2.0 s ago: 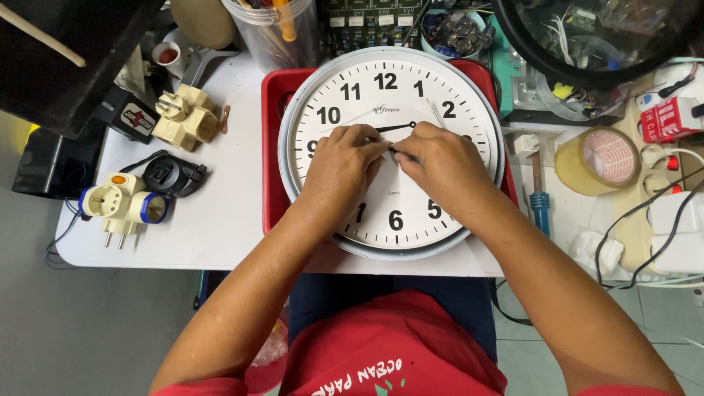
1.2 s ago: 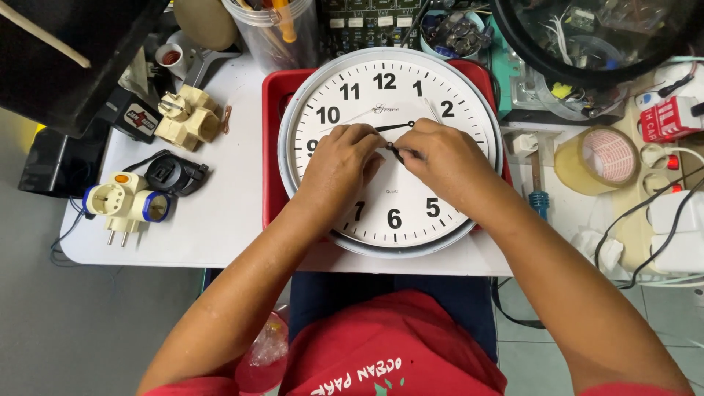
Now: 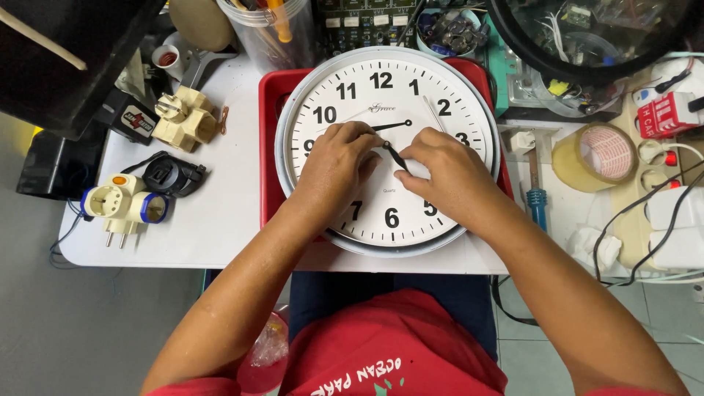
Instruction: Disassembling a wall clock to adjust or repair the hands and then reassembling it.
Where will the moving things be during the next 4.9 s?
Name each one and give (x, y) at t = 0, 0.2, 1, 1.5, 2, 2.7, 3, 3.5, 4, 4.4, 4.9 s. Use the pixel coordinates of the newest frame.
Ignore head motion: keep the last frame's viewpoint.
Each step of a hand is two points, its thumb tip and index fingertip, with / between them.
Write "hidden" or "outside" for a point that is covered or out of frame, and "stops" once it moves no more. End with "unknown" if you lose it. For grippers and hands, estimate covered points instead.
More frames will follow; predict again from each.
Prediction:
right hand: (406, 172)/(406, 157) (403, 175)/(402, 161) (410, 171)/(404, 167) (412, 174)/(403, 169) (411, 162)/(402, 151) (412, 154)/(400, 148) (412, 154)/(398, 148) (412, 156)/(398, 147) (407, 153)/(398, 141) (402, 154)/(398, 148) (399, 154)/(396, 148)

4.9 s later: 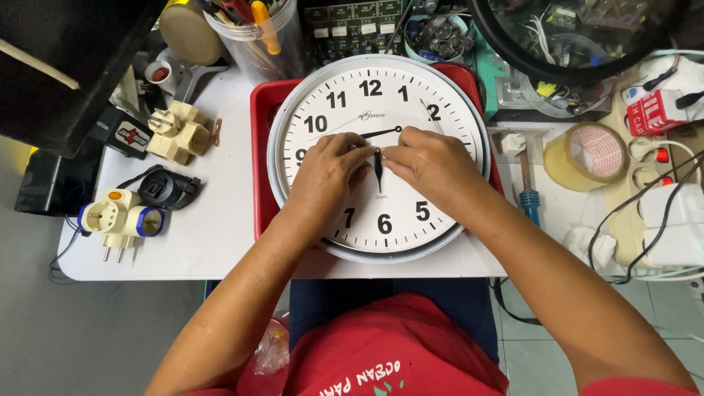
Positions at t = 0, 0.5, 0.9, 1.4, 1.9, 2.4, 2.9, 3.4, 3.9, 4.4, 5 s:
left hand: (367, 166)/(373, 150) (370, 170)/(374, 150) (370, 171)/(374, 151) (368, 172)/(372, 153) (368, 172)/(371, 155) (367, 172)/(370, 157) (365, 170)/(370, 161) (362, 168)/(370, 161) (360, 168)/(371, 159) (325, 164)/(333, 149) (329, 243)/(285, 188)

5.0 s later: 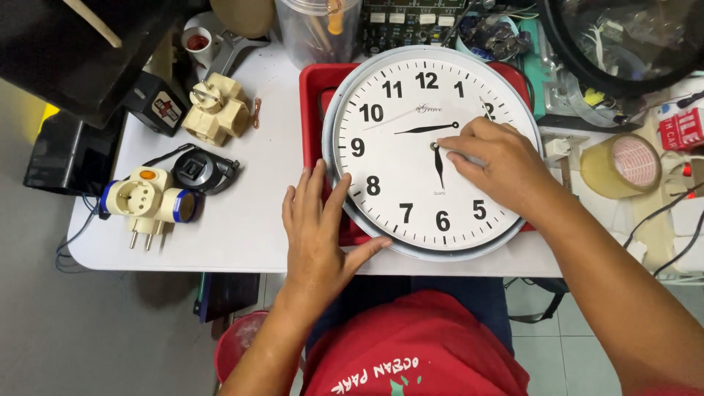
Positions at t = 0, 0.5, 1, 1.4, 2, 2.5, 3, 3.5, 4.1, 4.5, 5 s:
round white wall clock: (433, 153) (433, 154) (431, 154) (432, 153) (438, 156) (441, 154) (453, 166) (457, 164) (485, 166) (500, 165) (499, 171)
short black hour hand: (439, 164) (430, 155) (428, 152) (433, 151) (613, 248) stops
red-handled screwdriver: (503, 122) (503, 122) (503, 122) (503, 122) (503, 122) (503, 122) (503, 122) (541, 123) (596, 85) (605, 77) (598, 76)
left hand: (389, 239)/(349, 178) (383, 241)/(337, 174) (383, 240)/(334, 175) (384, 239)/(335, 174) (378, 233)/(332, 170) (379, 222)/(331, 171) (424, 231)/(430, 212) (431, 246)/(436, 231) (509, 272)/(493, 210) (557, 290)/(519, 210) (568, 314)/(534, 224)
right hand: (454, 156)/(444, 146) (444, 145)/(436, 140) (445, 146)/(441, 150) (446, 147)/(442, 153) (500, 129)/(491, 120) (530, 179)/(534, 144) (554, 150)/(547, 141) (552, 141)/(554, 123) (599, 109)/(599, 92) (602, 102)/(590, 95) (599, 100)/(586, 88)

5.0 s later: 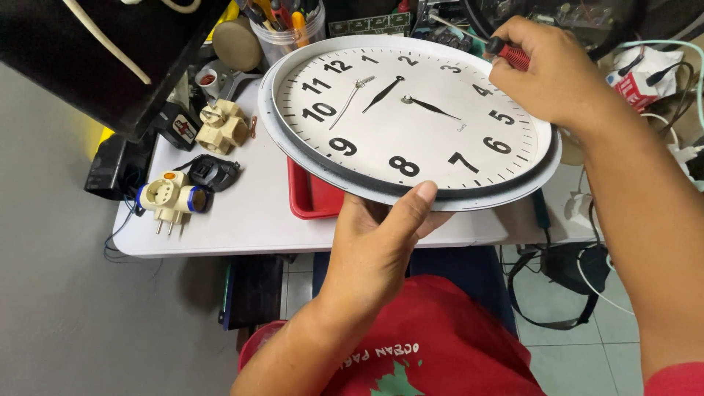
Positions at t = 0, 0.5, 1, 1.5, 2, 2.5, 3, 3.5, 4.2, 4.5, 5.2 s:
round white wall clock: (409, 119) (411, 123) (417, 135) (419, 135) (421, 135) (422, 137) (415, 144) (398, 140) (378, 144) (373, 146) (381, 148)
red-handled screwdriver: (496, 46) (496, 62) (441, 83) (438, 87) (441, 89) (442, 90) (434, 101) (449, 94) (463, 96) (473, 87) (521, 142)
left hand: (427, 186)/(423, 144) (441, 201)/(427, 160) (461, 220)/(447, 171) (468, 224)/(458, 169) (469, 225)/(459, 169) (454, 222)/(441, 175) (421, 220)/(420, 191) (331, 186)/(344, 179) (302, 177)/(308, 168) (300, 170)/(295, 165) (309, 144)/(285, 132)
right hand: (501, 64)/(492, 58) (476, 72)/(478, 70) (430, 104)/(427, 109) (432, 111)/(430, 120) (435, 112)/(427, 120) (444, 112)/(427, 121) (432, 124)/(424, 130) (447, 116)/(436, 112) (457, 111)/(452, 109) (464, 104)/(451, 102) (513, 151)/(517, 136)

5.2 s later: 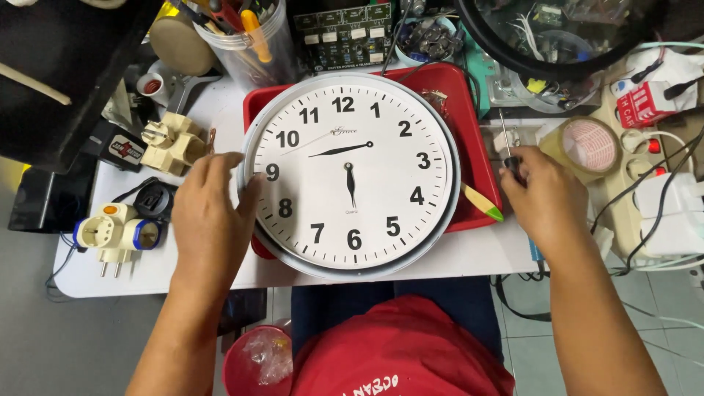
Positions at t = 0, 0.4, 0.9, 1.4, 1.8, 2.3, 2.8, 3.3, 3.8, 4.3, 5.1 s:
long black minute hand: (341, 150) (341, 150) (342, 155) (344, 160) (342, 160) (346, 150) (340, 101) (336, 112) (343, 127) (340, 129) (338, 131)
red-handled screwdriver: (512, 164) (507, 172) (503, 169) stops
left hand: (264, 174)/(235, 160) (332, 147)/(340, 142) (359, 141)/(362, 147) (351, 114)/(346, 120) (342, 137)/(342, 144) (334, 139)/(338, 149) (326, 141)/(332, 148) (334, 151)/(345, 154) (317, 148)/(323, 138) (328, 153)/(335, 147) (325, 176)/(331, 166)
right hand: (503, 171)/(509, 153) (506, 181)/(512, 164) (509, 170)/(519, 154) (455, 163)/(454, 145) (356, 173)/(363, 146) (358, 163)/(354, 154) (348, 135)/(346, 126) (337, 149)/(333, 149) (351, 151)/(348, 152) (344, 160)/(343, 161) (353, 164)/(343, 162)

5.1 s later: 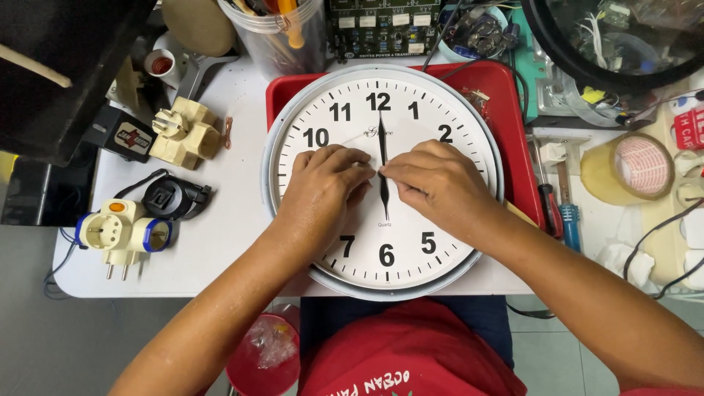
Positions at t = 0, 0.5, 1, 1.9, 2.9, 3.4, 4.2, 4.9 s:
left hand: (363, 187)/(370, 175) (364, 186)/(370, 175) (365, 187)/(375, 175) (363, 186)/(374, 178) (361, 186)/(374, 179) (362, 186)/(375, 176) (350, 167)/(388, 148) (354, 166)/(388, 147)
right hand: (397, 176)/(386, 174) (394, 180)/(383, 176) (397, 179)/(389, 175) (398, 179)/(390, 179) (395, 181)/(388, 180) (396, 189)/(389, 171) (398, 205)/(391, 164) (395, 206)/(388, 168)

